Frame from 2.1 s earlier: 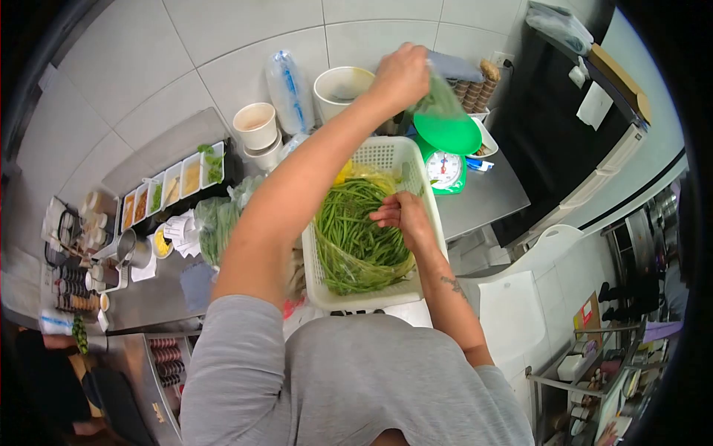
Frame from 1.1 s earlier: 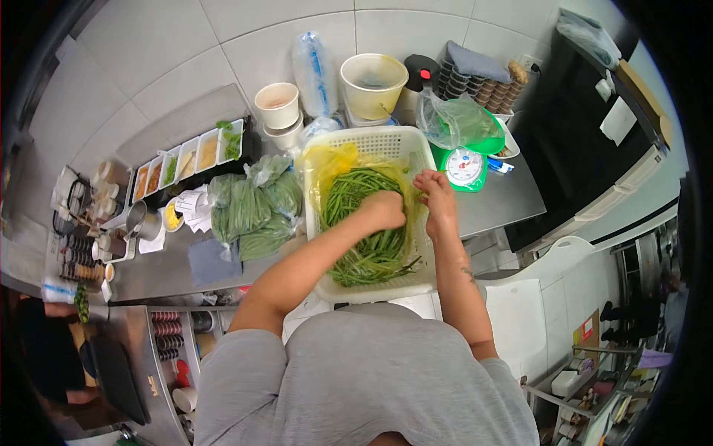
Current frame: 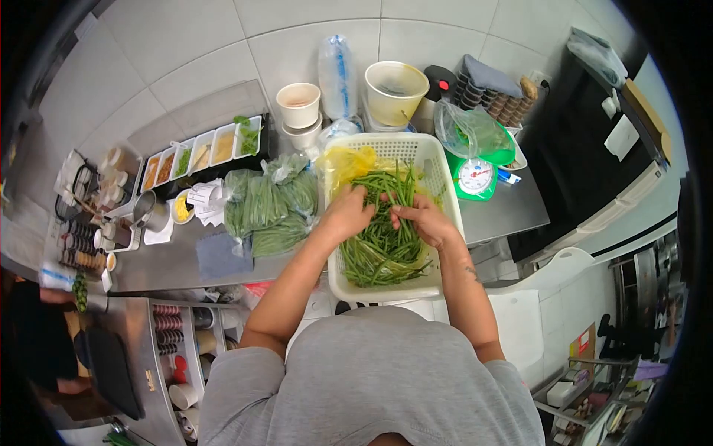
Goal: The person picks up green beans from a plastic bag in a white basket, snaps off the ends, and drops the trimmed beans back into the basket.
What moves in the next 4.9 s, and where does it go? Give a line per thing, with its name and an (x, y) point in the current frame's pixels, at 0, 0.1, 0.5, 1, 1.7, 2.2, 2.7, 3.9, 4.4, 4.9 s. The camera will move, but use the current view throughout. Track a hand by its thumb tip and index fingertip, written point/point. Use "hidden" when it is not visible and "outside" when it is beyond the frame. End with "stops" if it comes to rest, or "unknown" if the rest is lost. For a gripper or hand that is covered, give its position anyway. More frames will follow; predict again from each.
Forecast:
left hand: (369, 206)/(361, 191) (375, 197)/(371, 183) (390, 193)/(395, 182) (388, 191)/(385, 183) (361, 173)/(358, 170) (382, 191)/(380, 191) (373, 169)/(369, 172) (361, 174)/(357, 172) (367, 187)/(364, 185) (361, 177)/(357, 180)
right hand: (394, 207)/(386, 202) (393, 208)/(384, 202) (387, 216)/(383, 220) (390, 218)/(382, 214) (388, 208)/(375, 216) (389, 208)/(382, 214) (387, 212)/(382, 218) (386, 215)/(377, 209) (395, 203)/(381, 203) (404, 190)/(385, 196)

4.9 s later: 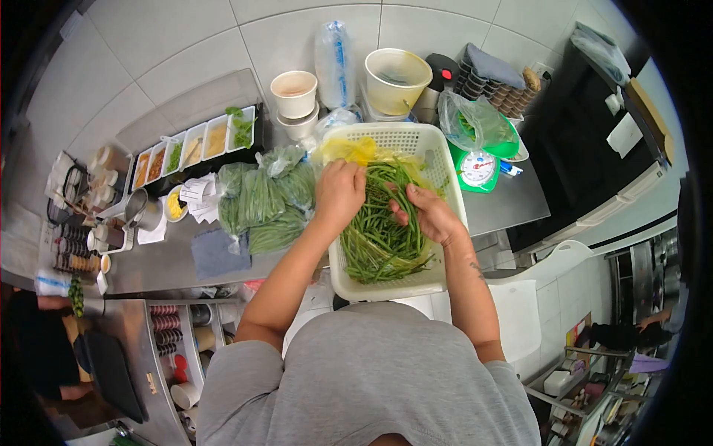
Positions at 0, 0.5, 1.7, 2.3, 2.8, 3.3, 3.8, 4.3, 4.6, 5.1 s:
bunch of green beans: (407, 198) (400, 197) (402, 197) (415, 190) (412, 185) stops
left hand: (363, 170)/(358, 174) (384, 187)/(381, 187) (389, 195)/(383, 193) (368, 177)/(367, 165) (368, 186)/(368, 179) (407, 190)/(407, 181) (376, 167)/(379, 161) (375, 182)/(374, 173) (363, 196)/(361, 183) (378, 193)/(374, 197)
right hand: (408, 185)/(388, 190) (400, 193)/(389, 199) (390, 204)/(385, 206) (415, 179)/(403, 174) (406, 180)/(394, 178) (408, 168)/(397, 164) (409, 170)/(399, 171) (409, 179)/(395, 169) (415, 173)/(409, 164) (409, 178)/(403, 168)

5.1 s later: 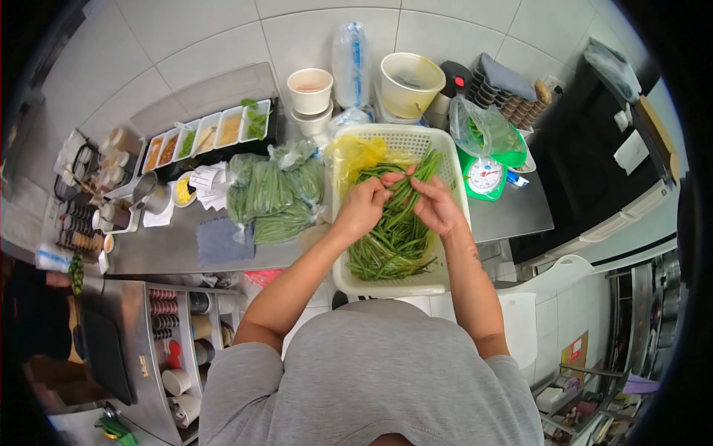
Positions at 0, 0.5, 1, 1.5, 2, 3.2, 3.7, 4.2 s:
bunch of green beans: (419, 182) (419, 179) (412, 180) (420, 177) (415, 179) (418, 176) (425, 174) (431, 174)
left hand: (386, 191)/(381, 195) (385, 190)/(388, 194) (381, 186)/(379, 191) (389, 183)/(389, 188) (384, 180)/(382, 183) (401, 201)/(400, 196) (391, 196)/(384, 195) (371, 185)/(366, 189)
right hand: (416, 178)/(411, 168) (418, 172)/(415, 166) (402, 178)/(401, 171) (422, 168)/(420, 164) (415, 172)/(413, 168) (420, 168)/(418, 165) (433, 164)/(429, 161) (442, 164)/(435, 161)

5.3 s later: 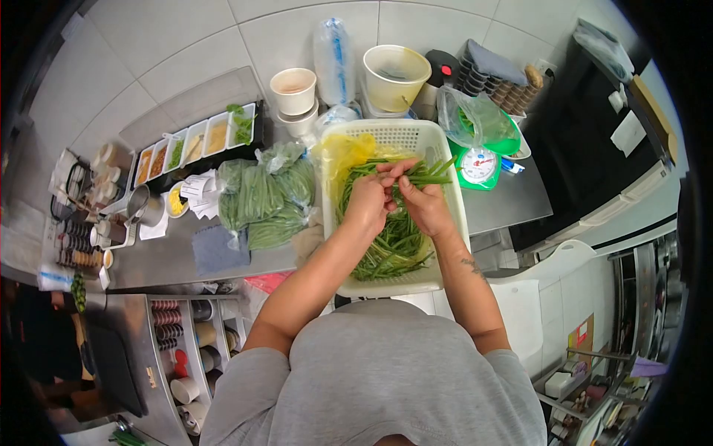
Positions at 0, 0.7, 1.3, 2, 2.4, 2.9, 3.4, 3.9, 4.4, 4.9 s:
bunch of green beans: (413, 177) (440, 169) (406, 180) (402, 184) (397, 184) (400, 181) (396, 184) (398, 183) (399, 187) (411, 183)
left hand: (386, 174)/(400, 172) (412, 214)/(404, 212) (384, 171)/(379, 169) (373, 170)/(374, 165) (361, 175)/(363, 168) (365, 181)/(368, 177) (361, 186)/(367, 179) (365, 187)/(372, 180) (359, 157)/(357, 163) (376, 171)/(374, 168)
right hand: (402, 180)/(395, 173) (433, 153)/(427, 159) (390, 182)/(387, 179) (389, 193)/(385, 190) (388, 195)/(391, 191) (381, 191)/(380, 185) (382, 195)/(381, 197) (385, 195)/(383, 196) (381, 193)/(380, 195) (394, 184)/(391, 188)

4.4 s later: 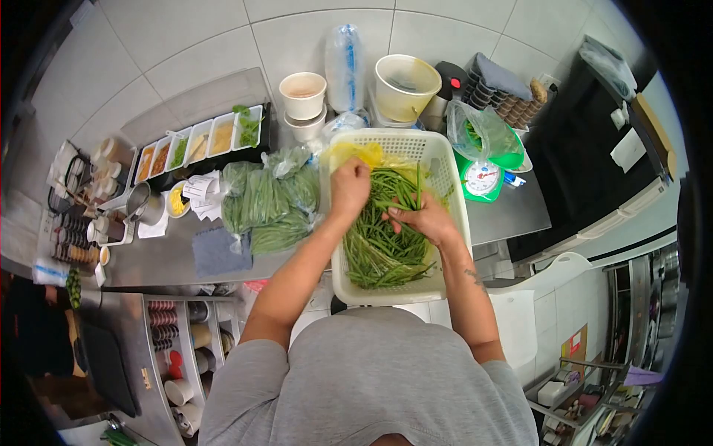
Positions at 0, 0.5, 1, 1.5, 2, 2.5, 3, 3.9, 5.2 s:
bunch of green beans: (408, 198) (419, 195) (435, 185) (440, 184) (438, 188) (436, 185) (435, 192) (447, 181) (427, 188)
left hand: (368, 166)/(365, 172) (385, 182)/(383, 179) (399, 217)/(398, 218) (399, 204)/(401, 196) (390, 185)/(387, 182) (409, 198)/(408, 194) (408, 190)/(414, 191) (384, 189)/(381, 185) (387, 182)/(384, 182)
right hand: (390, 204)/(388, 205) (403, 195)/(399, 198) (430, 175)/(421, 177) (443, 173)/(431, 177) (433, 179)/(424, 181) (444, 173)/(432, 173) (444, 177)/(433, 179) (439, 167)/(433, 172) (413, 183)/(407, 186)

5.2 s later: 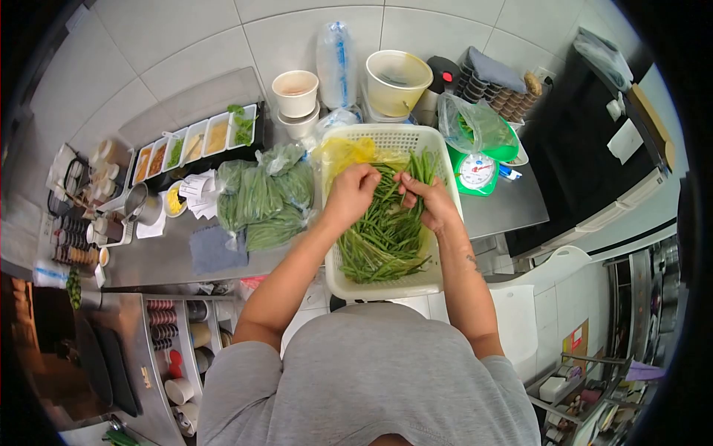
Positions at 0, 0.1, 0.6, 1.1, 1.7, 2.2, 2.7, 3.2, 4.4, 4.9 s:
bunch of green beans: (419, 181) (421, 179) (418, 183) (431, 178) (406, 187) (409, 199) (406, 194) (413, 186) (410, 186) (403, 186)
left hand: (379, 176)/(375, 176) (388, 192)/(382, 192) (384, 180)/(377, 186) (389, 181)/(382, 180) (368, 232)/(368, 225) (373, 189)/(372, 185) (387, 194)/(388, 197) (393, 187)/(394, 197) (343, 213)/(350, 207) (381, 190)/(376, 186)
right hand: (404, 176)/(399, 179) (406, 171)/(401, 174) (403, 172)/(398, 171) (428, 162)/(420, 162) (391, 191)/(392, 189) (392, 212)/(390, 206) (394, 208)/(391, 204) (398, 188)/(397, 187) (393, 189)/(395, 189) (386, 193)/(385, 193)

